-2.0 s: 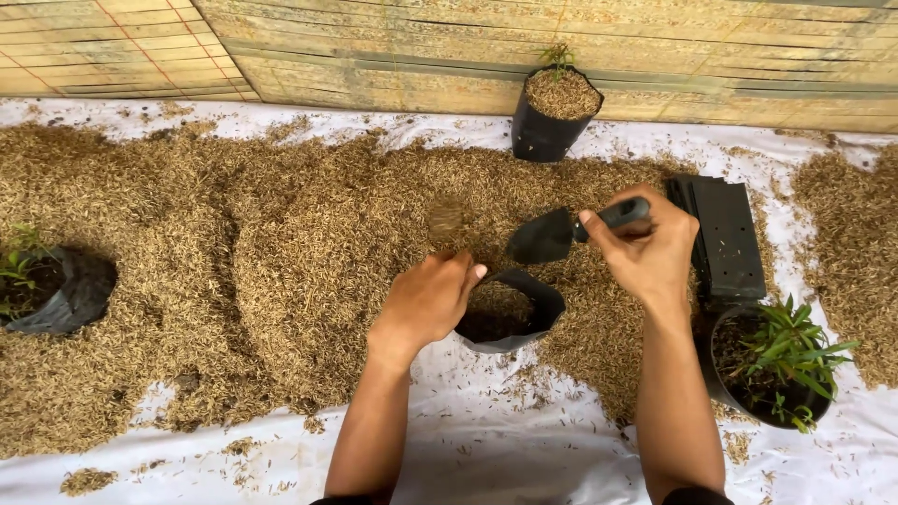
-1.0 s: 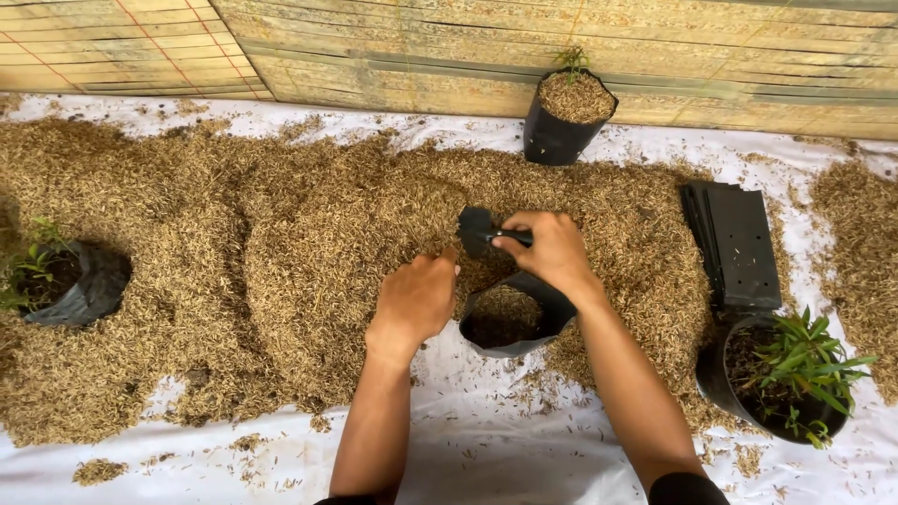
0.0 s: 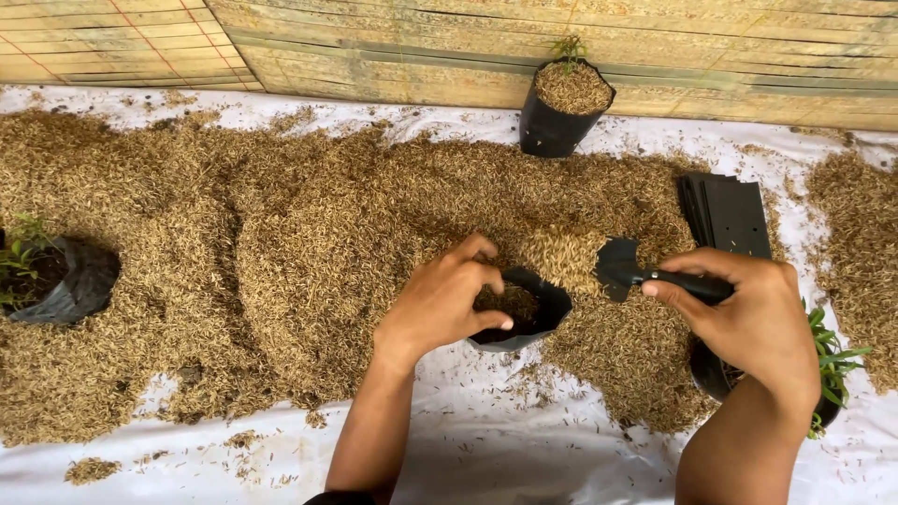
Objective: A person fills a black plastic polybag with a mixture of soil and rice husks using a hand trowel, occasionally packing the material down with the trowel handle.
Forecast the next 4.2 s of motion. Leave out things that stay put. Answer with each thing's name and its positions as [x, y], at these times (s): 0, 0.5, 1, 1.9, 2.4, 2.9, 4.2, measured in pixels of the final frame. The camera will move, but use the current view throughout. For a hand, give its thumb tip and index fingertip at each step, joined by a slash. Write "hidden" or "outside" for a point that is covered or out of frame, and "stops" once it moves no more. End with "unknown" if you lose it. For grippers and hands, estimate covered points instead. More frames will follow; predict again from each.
black hand trowel: [626, 274] [586, 299] [590, 298] [615, 306] [673, 271] [565, 238] [628, 242]
left hand: [500, 323]/[492, 291] [523, 348]/[500, 265] [510, 349]/[497, 273] [507, 343]/[501, 271] [504, 300]/[500, 264] [464, 259]/[467, 260] [452, 255]/[457, 257]
right hand: [655, 291]/[663, 267] [621, 313]/[619, 293] [629, 316]/[632, 292] [652, 321]/[660, 310] [711, 292]/[738, 279] [587, 248]/[591, 239] [660, 256]/[669, 239]

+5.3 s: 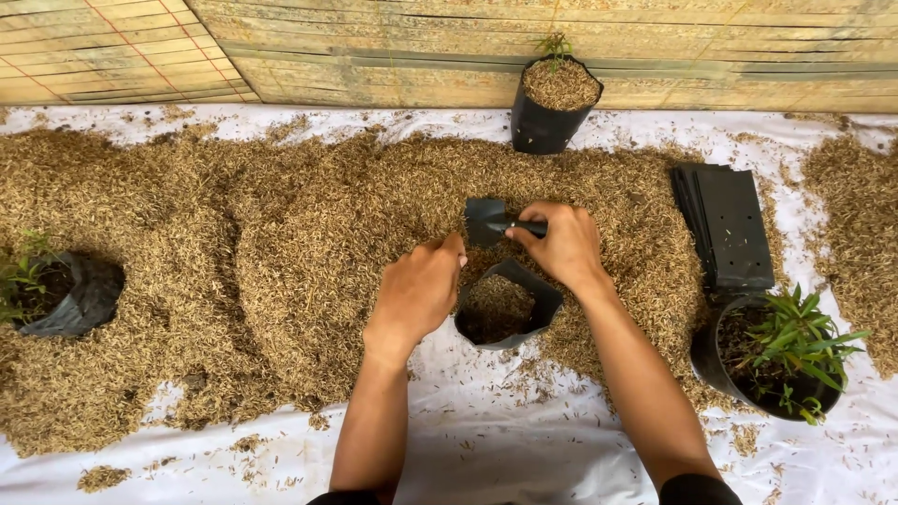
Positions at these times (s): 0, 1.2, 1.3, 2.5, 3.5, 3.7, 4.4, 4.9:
black hand trowel: [500, 223] [580, 259] [581, 259] [575, 280] [537, 322] [543, 309] [526, 300] [526, 299]
left hand: [455, 260]/[456, 265] [453, 251]/[453, 261] [454, 252]/[455, 261] [469, 273]/[468, 272] [470, 278]/[470, 284] [469, 274]/[470, 281] [463, 277]/[468, 281] [461, 274]/[470, 277]
right hand: [519, 232]/[521, 221] [610, 271]/[614, 247] [611, 271]/[613, 247] [592, 285]/[598, 259] [553, 331]/[542, 317] [558, 324]/[542, 312] [540, 313]/[520, 300] [547, 312]/[520, 302]

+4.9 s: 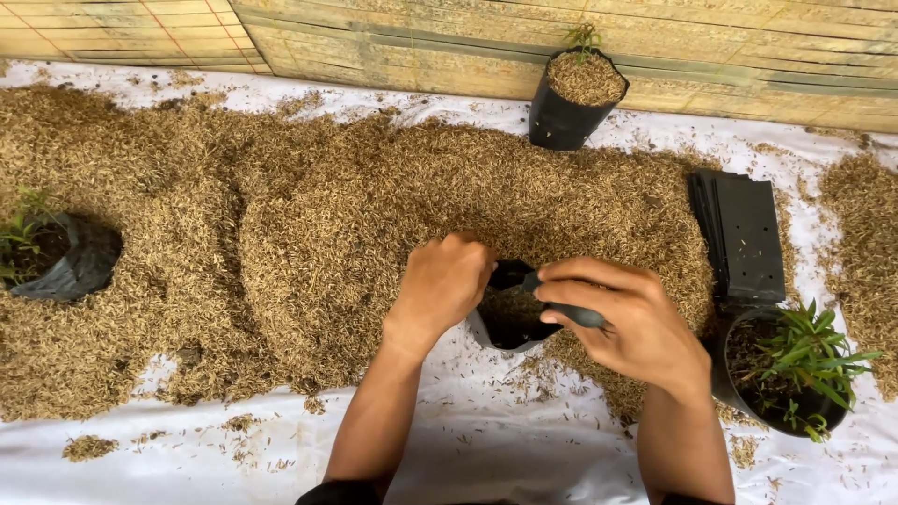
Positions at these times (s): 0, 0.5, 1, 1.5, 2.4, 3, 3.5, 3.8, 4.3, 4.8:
black hand trowel: [540, 295] [535, 300] [533, 290] [530, 285] [542, 289] [546, 311] [543, 318] [545, 307] [537, 289] [525, 300]
left hand: [472, 265]/[480, 269] [483, 276]/[479, 272] [480, 271]/[476, 276] [473, 274]/[472, 276] [490, 285]/[490, 264] [482, 290]/[482, 266] [488, 288]/[483, 268] [485, 286]/[484, 263] [484, 274]/[490, 262] [484, 270]/[488, 263]
right hand: [560, 309]/[535, 298] [557, 312]/[530, 301] [558, 311]/[531, 302] [548, 301]/[524, 290] [566, 303]/[540, 282] [577, 321]/[545, 312] [578, 324]/[546, 328] [582, 313]/[531, 293] [567, 296]/[529, 290] [550, 308]/[515, 298]

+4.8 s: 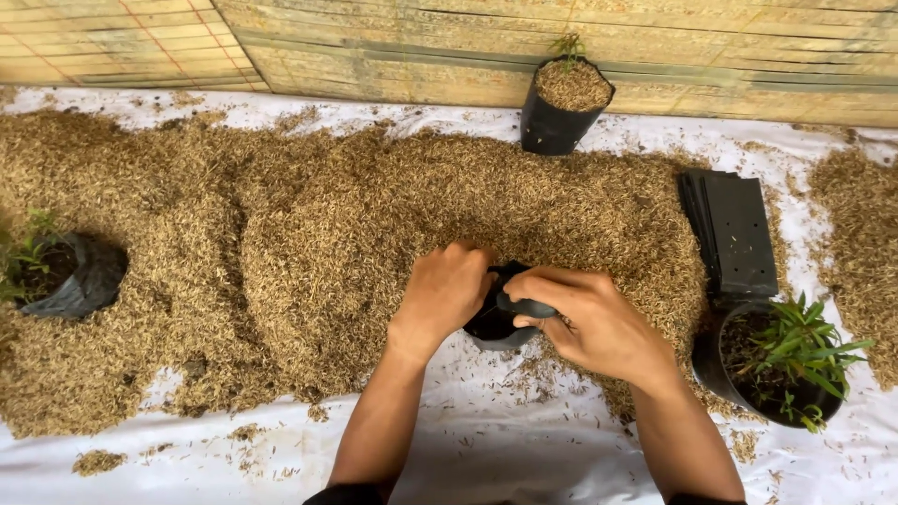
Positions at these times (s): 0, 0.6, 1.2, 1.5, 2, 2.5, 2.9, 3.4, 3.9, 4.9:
black hand trowel: [515, 302] [532, 304] [536, 230] [517, 235] [516, 221] [528, 233] [524, 227] [541, 228] [585, 288] [620, 196]
left hand: [477, 274]/[481, 267] [452, 258]/[457, 263] [420, 266]/[429, 263] [417, 268]/[426, 268] [428, 272]/[426, 244] [419, 264]/[440, 233] [424, 248]/[452, 213] [460, 233]/[453, 237] [491, 224]/[511, 235] [485, 232]/[492, 226]
right hand: [540, 308]/[505, 300] [564, 314]/[530, 299] [565, 231]/[566, 223] [555, 248]/[539, 234] [549, 221]/[547, 209] [560, 241]/[548, 231] [531, 237]/[524, 225] [576, 233]/[575, 222] [629, 296]/[624, 284] [641, 222]/[642, 202]

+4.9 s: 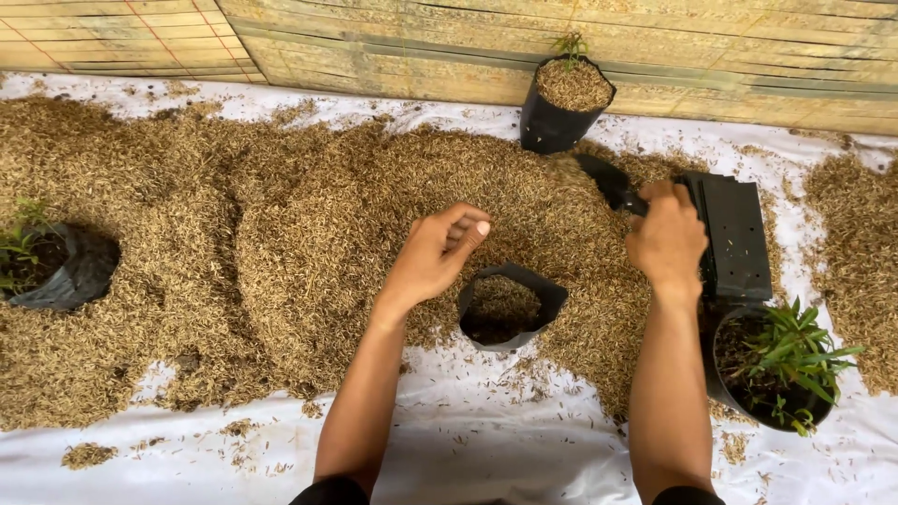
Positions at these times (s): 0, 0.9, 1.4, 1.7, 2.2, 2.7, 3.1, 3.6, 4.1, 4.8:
black hand trowel: [620, 194] [507, 154] [612, 198] [539, 207] [514, 215] [591, 287] [560, 307] [539, 281] [538, 315] [542, 320]
left hand: [484, 229]/[491, 222] [461, 217]/[469, 216] [469, 231]/[471, 216] [464, 228]/[457, 213] [453, 216]/[463, 187] [486, 225]/[504, 228] [470, 223]/[540, 253] [498, 215]/[556, 256] stops
right hand: [641, 220]/[642, 200] [538, 170]/[521, 148] [661, 209]/[645, 191] [574, 217]/[572, 213] [535, 230]/[532, 226] [630, 304]/[627, 288] [592, 315]/[598, 302] [555, 290]/[549, 271] [563, 325]/[538, 310] [566, 330]/[541, 322]

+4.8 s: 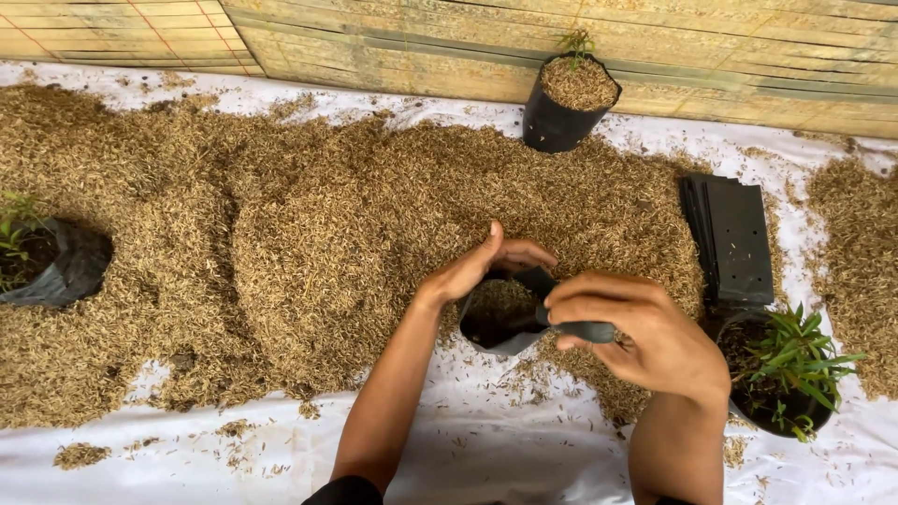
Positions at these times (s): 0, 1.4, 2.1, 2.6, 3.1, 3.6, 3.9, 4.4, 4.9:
black hand trowel: [549, 321] [514, 318] [529, 296] [536, 289] [546, 296] [538, 299] [542, 305] [541, 313] [527, 324]
left hand: [501, 219]/[562, 262] [500, 216]/[559, 253] [508, 219]/[567, 260] [507, 219]/[567, 259] [516, 217]/[571, 260] [509, 231]/[564, 267] [487, 242]/[554, 258] [426, 274]/[483, 254] [431, 267]/[493, 250]
right hand: [572, 332]/[547, 324] [547, 329]/[513, 327] [563, 307]/[523, 299] [574, 299]/[533, 288] [582, 305]/[541, 298] [566, 303]/[530, 301] [576, 311]/[537, 305] [567, 317]/[533, 312] [559, 331]/[523, 326]

